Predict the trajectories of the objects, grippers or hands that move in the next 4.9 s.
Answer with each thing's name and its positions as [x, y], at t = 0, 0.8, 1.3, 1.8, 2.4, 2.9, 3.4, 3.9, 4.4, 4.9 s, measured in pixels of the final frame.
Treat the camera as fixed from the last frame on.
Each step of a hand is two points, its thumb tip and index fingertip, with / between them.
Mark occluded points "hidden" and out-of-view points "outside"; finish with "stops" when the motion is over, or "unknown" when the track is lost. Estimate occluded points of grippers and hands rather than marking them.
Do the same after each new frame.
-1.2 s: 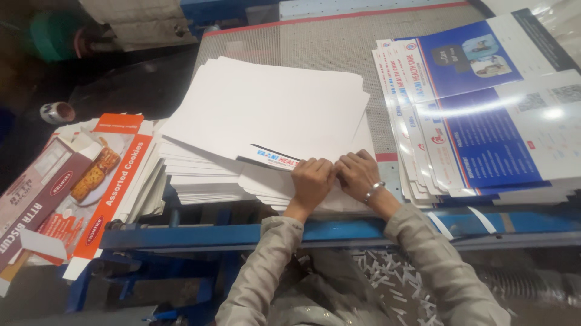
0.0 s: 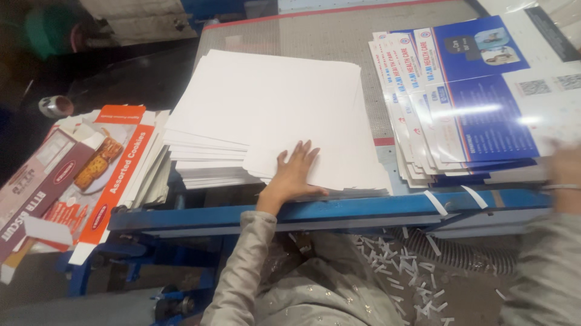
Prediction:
printed health care folder sheets, white on the back: [504, 95] [456, 101] stops
bunch of white die-cut sheets: [277, 118] [279, 120] [279, 119] [282, 120] [286, 98] [289, 86] [282, 116] [285, 120] [280, 122] [273, 120]
left hand: [326, 192]/[314, 147] [268, 166]/[257, 157] [259, 164]/[253, 155] [270, 172]/[266, 160] [260, 151]/[254, 148] [286, 148]/[274, 139] [283, 165]/[268, 152] [271, 180]/[256, 157] [270, 174]/[268, 157] [287, 172]/[269, 141]
right hand: [518, 148]/[562, 135] [365, 174]/[360, 159] [363, 172]/[364, 158] [374, 160]/[373, 152] [377, 148]/[374, 129] [381, 159]/[376, 143] [363, 166]/[370, 142] [372, 163]/[373, 146] [346, 193]/[348, 148] [330, 167]/[323, 154]

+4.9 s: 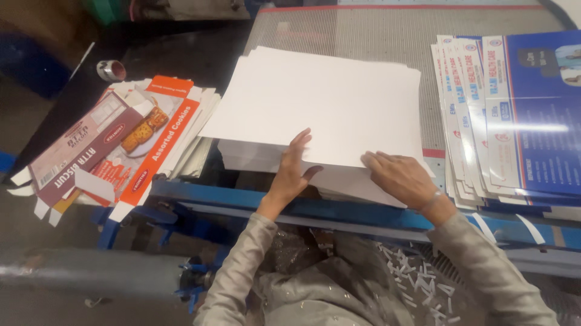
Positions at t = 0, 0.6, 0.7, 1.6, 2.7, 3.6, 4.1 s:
left hand: [326, 167]/[313, 134] [323, 163]/[311, 149] [317, 161]/[307, 142] [304, 156]/[302, 154] [312, 164]/[317, 154] [314, 182]/[301, 158] [319, 186]/[303, 159]
right hand: [372, 168]/[366, 154] [369, 165]/[371, 162] [372, 166]/[370, 161] [403, 164]/[402, 157] [369, 181]/[361, 166] [405, 191]/[405, 156] [391, 184]/[381, 163]

